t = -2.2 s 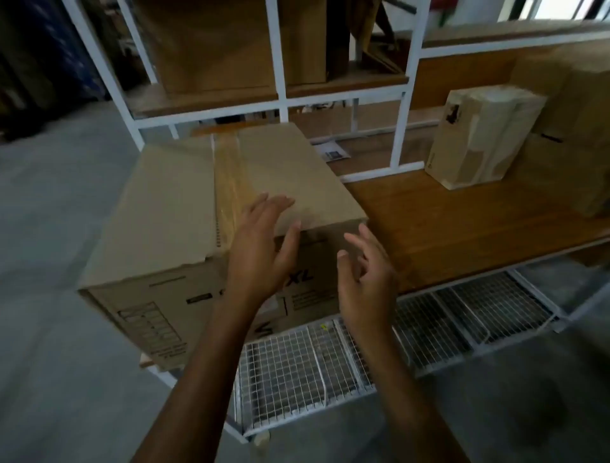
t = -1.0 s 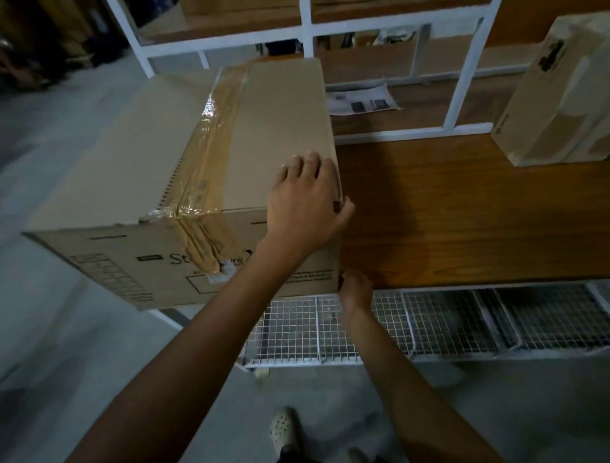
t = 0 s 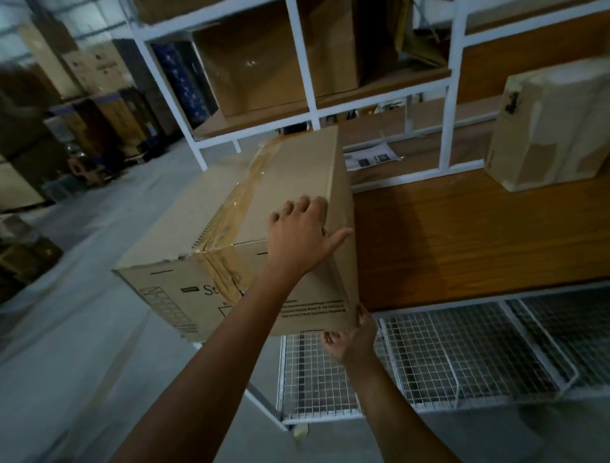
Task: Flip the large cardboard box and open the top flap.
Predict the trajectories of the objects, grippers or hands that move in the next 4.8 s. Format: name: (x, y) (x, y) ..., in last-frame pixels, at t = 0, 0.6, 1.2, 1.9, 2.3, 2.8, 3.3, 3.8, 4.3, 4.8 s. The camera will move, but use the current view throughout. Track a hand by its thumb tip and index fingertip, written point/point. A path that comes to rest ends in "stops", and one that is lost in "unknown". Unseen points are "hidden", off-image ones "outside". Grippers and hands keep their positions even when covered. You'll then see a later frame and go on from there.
large brown XL cardboard box: (253, 239) (193, 254) (208, 248) (241, 240) (261, 249) (266, 259) (259, 256) (258, 262) (256, 269) (265, 265)
left hand: (349, 226)/(319, 210) (167, 136)/(179, 140) (108, 185)/(135, 186) (156, 225)/(183, 221) (166, 246)/(183, 257) (177, 259)/(193, 254) (188, 254)/(197, 264) (246, 256)/(254, 217) (165, 200)/(165, 182) (194, 247)/(193, 252)
right hand: (355, 303)/(337, 308) (313, 238)/(306, 238) (257, 141)/(273, 144) (182, 114)/(231, 89) (215, 232)/(257, 170) (219, 302)/(239, 237) (197, 256)/(238, 238) (282, 207)/(276, 221) (242, 247)/(256, 248) (234, 249)/(256, 241)

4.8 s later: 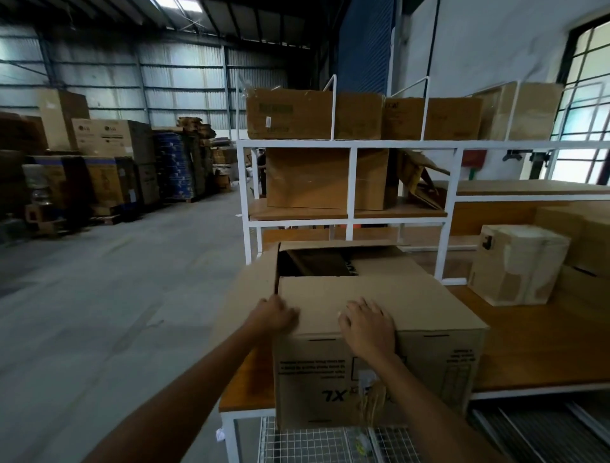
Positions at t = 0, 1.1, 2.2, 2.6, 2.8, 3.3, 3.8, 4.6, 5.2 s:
large brown XL cardboard box: (362, 329) (351, 310) (341, 333) (334, 307) (333, 295) (332, 297) (327, 327) (306, 291) (297, 291)
left hand: (298, 305)/(286, 311) (290, 274)/(281, 269) (289, 282)/(285, 278) (304, 256)/(303, 247) (302, 247)/(300, 233) (294, 263)/(284, 239) (280, 272)/(274, 267) (266, 253)/(259, 245) (269, 248)/(262, 237)
right hand: (343, 311)/(347, 308) (371, 270)/(378, 261) (374, 289)/(382, 275) (360, 266)/(365, 239) (362, 257)/(364, 234) (367, 258)/(373, 239) (367, 270)/(371, 265) (338, 247)/(339, 242) (330, 248)/(334, 244)

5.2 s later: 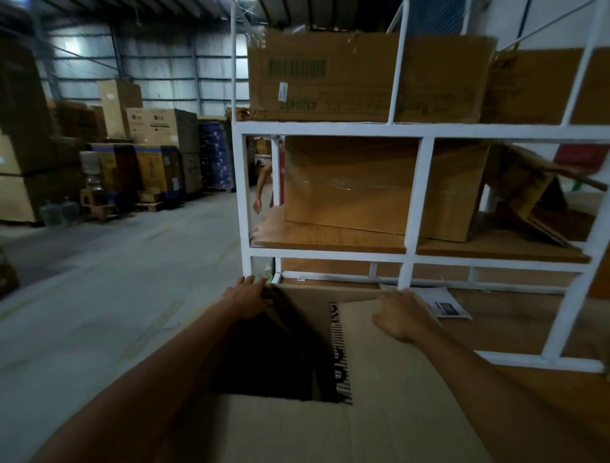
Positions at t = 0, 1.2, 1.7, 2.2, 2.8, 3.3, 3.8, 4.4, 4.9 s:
large brown XL cardboard box: (310, 387) outside hidden hidden hidden hidden outside outside outside
left hand: (271, 301)/(264, 278) outside outside unknown
right hand: (373, 314)/(381, 301) outside unknown

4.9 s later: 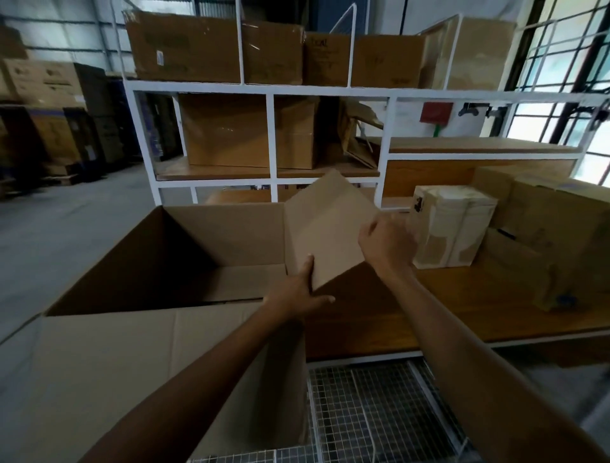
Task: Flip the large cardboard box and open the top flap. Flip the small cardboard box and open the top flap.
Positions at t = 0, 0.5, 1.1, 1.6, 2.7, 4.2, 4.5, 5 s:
large brown XL cardboard box: (195, 305) (195, 315) (146, 301) (158, 285) (218, 278) stops
small pale cardboard box: (452, 226) (452, 226) (452, 226) (452, 226) (452, 226) (447, 225) (439, 234) (439, 232)
left hand: (332, 298)/(309, 252) (311, 324)/(312, 288) (225, 332)/(217, 321) (246, 303)/(241, 294) (429, 404)/(408, 364) (449, 180)/(441, 178) (442, 184)/(433, 190) (440, 188)/(425, 188)
right hand: (368, 222)/(372, 231) (307, 275)/(303, 293) (230, 281)/(251, 261) (250, 278)/(253, 270) (471, 414)/(476, 390) (474, 180)/(472, 179) (460, 188)/(461, 185) (463, 186)/(469, 182)

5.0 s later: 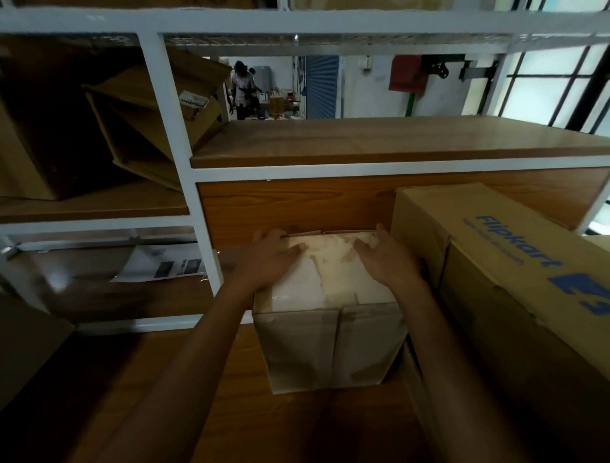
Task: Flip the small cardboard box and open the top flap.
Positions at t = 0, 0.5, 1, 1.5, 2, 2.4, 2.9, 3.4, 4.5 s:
small pale cardboard box: (329, 310) (307, 322) (284, 393) outside outside outside (268, 455) outside outside
left hand: (302, 243)/(288, 235) (236, 279)/(236, 265) (139, 336)/(180, 365) outside outside outside (238, 381)/(230, 348) (242, 359)/(235, 350) (164, 453)/(159, 437)
right hand: (355, 238)/(379, 223) (326, 269)/(372, 236) (297, 369)/(355, 328) outside outside outside (266, 390)/(280, 348) (266, 349)/(279, 351) outside/(258, 432)

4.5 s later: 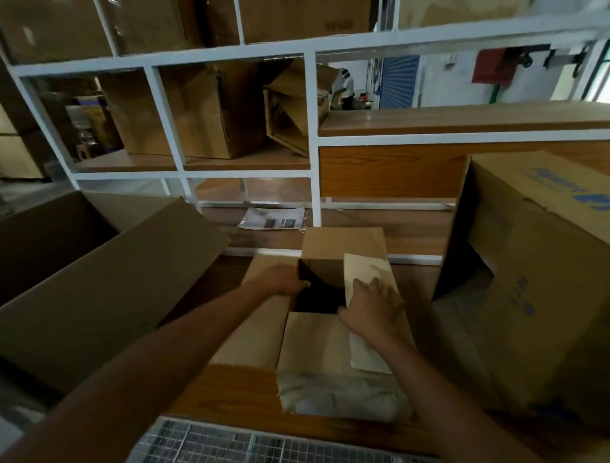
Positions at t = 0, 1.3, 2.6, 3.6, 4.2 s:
small pale cardboard box: (334, 329) (348, 334) (347, 348) (240, 304) (208, 285)
left hand: (306, 284)/(299, 281) (306, 299)/(308, 303) (301, 336)/(294, 310) (202, 303)/(206, 288) (180, 280)/(181, 273)
right hand: (340, 308)/(355, 289) (415, 312)/(412, 304) (393, 341)/(395, 326) (291, 306)/(291, 285) (259, 292)/(263, 268)

